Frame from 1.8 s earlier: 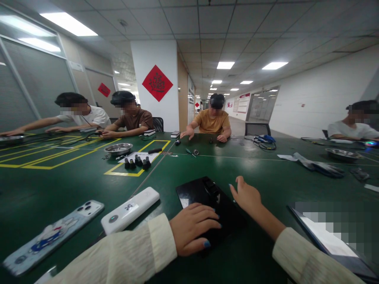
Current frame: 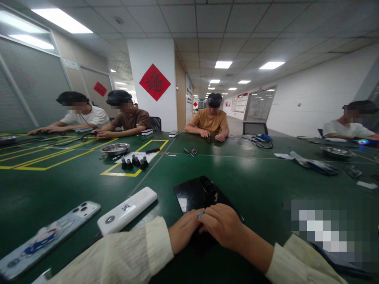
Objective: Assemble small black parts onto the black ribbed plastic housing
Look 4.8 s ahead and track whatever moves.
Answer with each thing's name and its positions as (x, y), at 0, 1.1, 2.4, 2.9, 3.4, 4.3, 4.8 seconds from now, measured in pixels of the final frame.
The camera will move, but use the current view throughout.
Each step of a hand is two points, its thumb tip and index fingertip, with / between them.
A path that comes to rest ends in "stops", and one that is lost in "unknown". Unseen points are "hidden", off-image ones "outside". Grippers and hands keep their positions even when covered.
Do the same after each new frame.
small black plastic bracket: (208, 189) (212, 187) hidden hidden (219, 196) (218, 200) (217, 200)
left hand: (199, 217)/(209, 220) (177, 186)/(182, 193) (190, 193)/(191, 201) (193, 195)/(194, 203) (194, 195)/(195, 202) (194, 194)/(195, 206) (194, 197)/(195, 206)
right hand: (205, 224)/(198, 221) (211, 188)/(207, 174) (219, 199)/(215, 201) (219, 200)/(216, 204) (219, 198)/(216, 205) stops

